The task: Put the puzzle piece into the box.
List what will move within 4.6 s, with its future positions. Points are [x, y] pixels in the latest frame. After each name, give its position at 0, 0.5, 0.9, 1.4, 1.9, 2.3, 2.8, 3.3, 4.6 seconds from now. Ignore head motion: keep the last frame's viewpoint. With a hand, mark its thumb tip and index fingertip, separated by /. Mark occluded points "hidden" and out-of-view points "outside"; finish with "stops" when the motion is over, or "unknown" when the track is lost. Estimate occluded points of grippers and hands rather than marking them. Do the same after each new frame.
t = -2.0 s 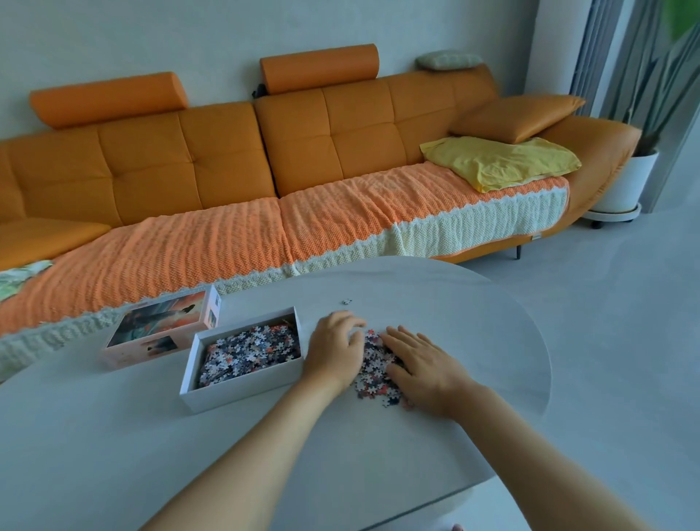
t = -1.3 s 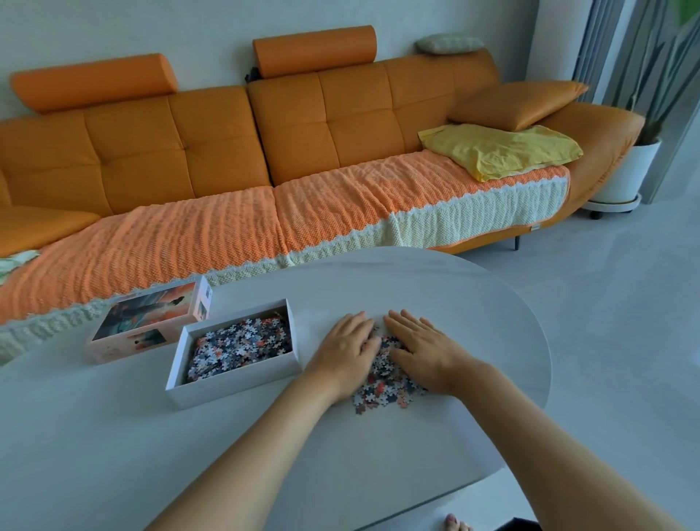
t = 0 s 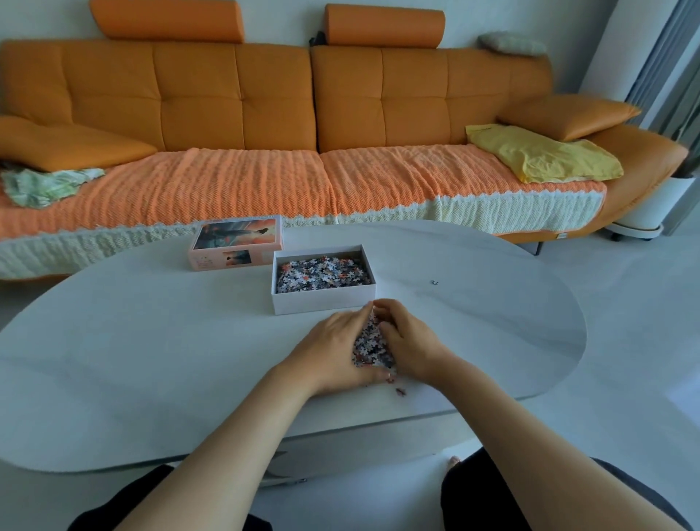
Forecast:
bunch of jigsaw puzzle pieces: [372, 345] [372, 351] [387, 348] [348, 349] [327, 339] [325, 332] [320, 289] [321, 267] [316, 337]
left hand: [393, 374]/[371, 296] [363, 301]/[349, 265] [412, 381]/[391, 297] [372, 365]/[353, 302] [317, 338]/[313, 300] [320, 335]/[321, 312] [307, 289]/[314, 285] [302, 266]/[308, 257] [307, 345]/[306, 309]
right hand: [382, 321]/[374, 304] [417, 295]/[427, 274] [395, 325]/[384, 301] [354, 333]/[345, 308] [340, 311]/[328, 295] [323, 333]/[318, 311] [323, 293]/[326, 291] [335, 262]/[329, 252] [316, 339]/[314, 316]

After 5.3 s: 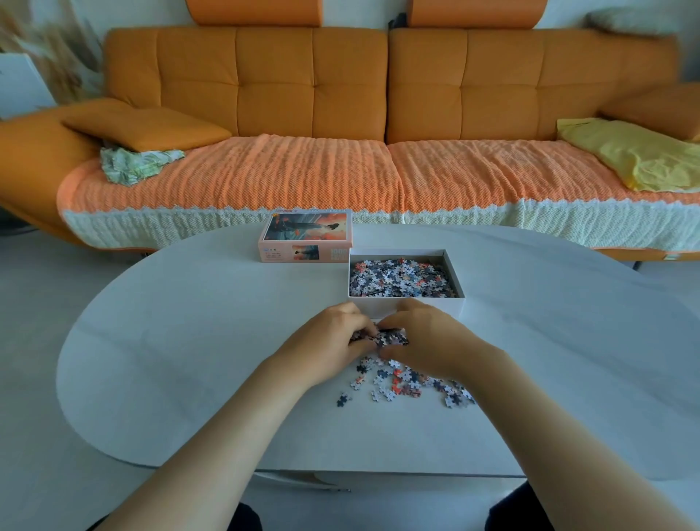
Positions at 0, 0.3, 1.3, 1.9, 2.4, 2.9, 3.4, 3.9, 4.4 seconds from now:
bunch of jigsaw puzzle pieces: [383, 339] [375, 339] [398, 276] [408, 366] [408, 366] [408, 366] [408, 366] [416, 362] [408, 351]
left hand: [379, 345]/[380, 334] [370, 353]/[380, 335] [386, 271]/[390, 271] [369, 280]/[357, 250] [360, 283]/[368, 276] [382, 297]/[383, 266] [403, 333]/[403, 316] [414, 394]/[404, 313] [402, 362]/[401, 320]
right hand: [375, 352]/[374, 327] [384, 340]/[372, 331] [413, 274]/[402, 264] [383, 291]/[381, 266] [369, 289]/[377, 266] [389, 297]/[385, 272] [437, 325]/[413, 315] [454, 390]/[432, 331] [418, 363]/[414, 317]

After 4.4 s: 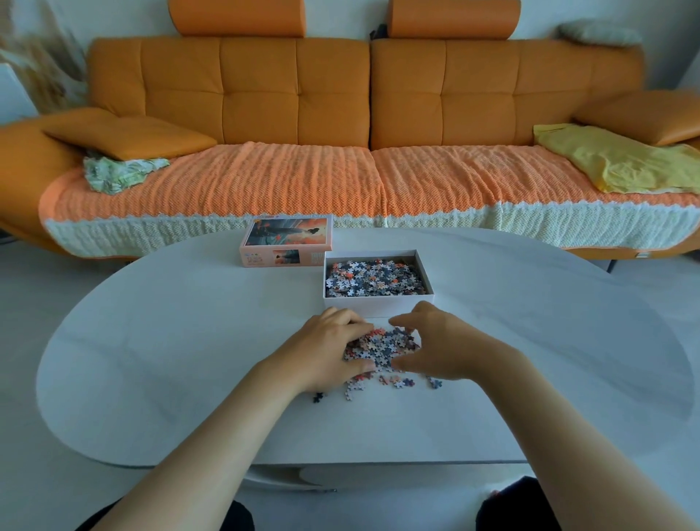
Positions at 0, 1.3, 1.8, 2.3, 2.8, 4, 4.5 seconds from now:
bunch of jigsaw puzzle pieces: [383, 348] [378, 272] [360, 355] [343, 352] [361, 348] [359, 324] [369, 272]
left hand: [376, 358]/[376, 319] [368, 270]/[374, 267] [358, 281]/[366, 270] [338, 387]/[332, 323] [362, 386]/[347, 317] [352, 321]/[356, 319] [364, 268]/[373, 268]
right hand: [390, 358]/[388, 315] [385, 276]/[382, 265] [391, 283]/[381, 280] [339, 380]/[339, 326] [360, 370]/[373, 325] [362, 332]/[356, 325] [375, 268]/[367, 266]

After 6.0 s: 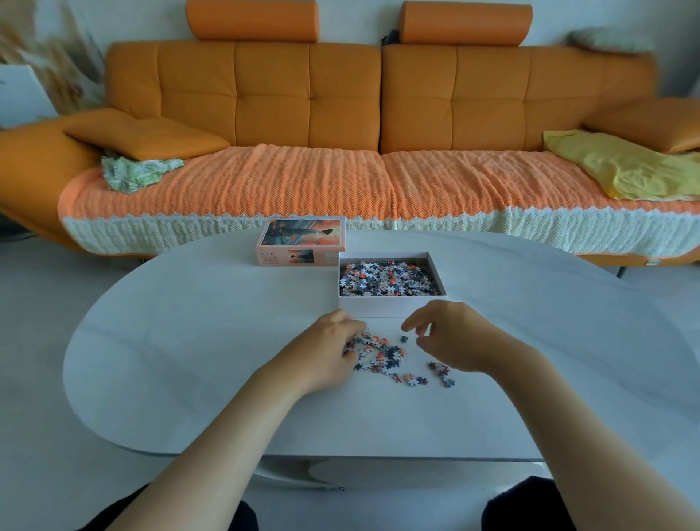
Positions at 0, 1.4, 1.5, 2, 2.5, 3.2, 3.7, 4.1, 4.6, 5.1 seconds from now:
bunch of jigsaw puzzle pieces: [383, 358] [383, 340] [382, 339] [401, 271] [384, 351] [384, 351] [384, 358] [386, 351] [382, 348] [376, 343]
left hand: [360, 344]/[369, 324] [375, 341]/[384, 333] [374, 337]/[383, 334] [396, 273]/[403, 272] [394, 275]/[405, 273] [374, 342]/[379, 323] [366, 365]/[371, 332] [386, 353]/[381, 322] [384, 359]/[378, 322] [382, 350]/[381, 334]
right hand: [420, 334]/[399, 326] [393, 344]/[385, 343] [391, 341]/[384, 344] [409, 274]/[404, 270] [438, 275]/[410, 270] [416, 335]/[396, 326] [420, 376]/[409, 357] [405, 346]/[402, 341] [396, 349]/[389, 331] [382, 354]/[382, 338]

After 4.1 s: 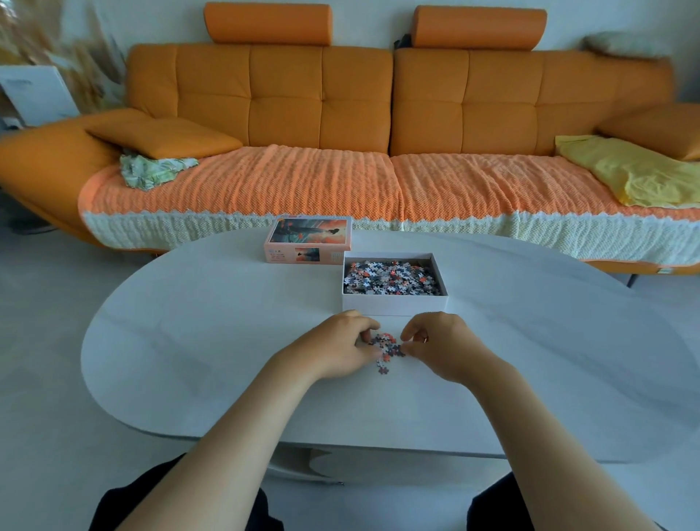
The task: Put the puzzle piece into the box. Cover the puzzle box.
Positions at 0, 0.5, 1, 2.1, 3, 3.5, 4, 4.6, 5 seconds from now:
bunch of jigsaw puzzle pieces: [386, 347] [383, 344] [376, 339] [383, 269] [392, 272] stops
left hand: [385, 349]/[382, 320] [383, 355]/[380, 319] [382, 346]/[382, 331] [384, 277]/[380, 268] [371, 353]/[371, 342] [369, 296]/[369, 295] [398, 286]/[398, 275] [399, 304]/[396, 266] [342, 252]/[338, 228]
right hand: [404, 344]/[402, 338] [396, 346]/[390, 328] [382, 351]/[383, 336] [388, 276]/[385, 267] [377, 323]/[370, 321] [406, 275]/[400, 275] [433, 282]/[417, 287] [405, 295]/[399, 267] [375, 289]/[367, 260]

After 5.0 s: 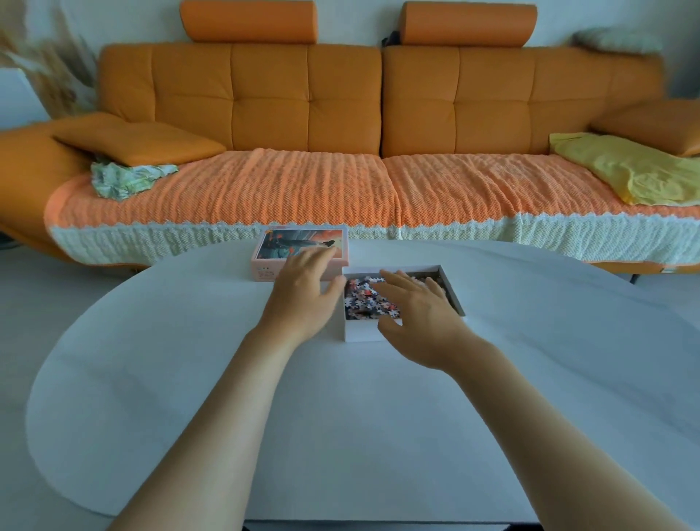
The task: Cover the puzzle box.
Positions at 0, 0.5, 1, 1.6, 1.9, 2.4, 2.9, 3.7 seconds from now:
pink illustrated puzzle box lid: [300, 250] [297, 252] [303, 230] [399, 276] [403, 284] [403, 284] [404, 286] [400, 299]
left hand: [340, 271]/[335, 242] [283, 267]/[257, 240] [285, 266]/[263, 234] [362, 327]/[360, 277] [349, 320]/[361, 279] [353, 324]/[361, 283] [361, 324]/[357, 276] [380, 291]/[366, 262]
right hand: [381, 313]/[369, 278] [315, 272]/[329, 255] [345, 261]/[334, 220] [442, 315]/[436, 273] [446, 316]/[443, 278] [446, 319]/[449, 275] [445, 324]/[453, 282] [424, 295]/[426, 269]

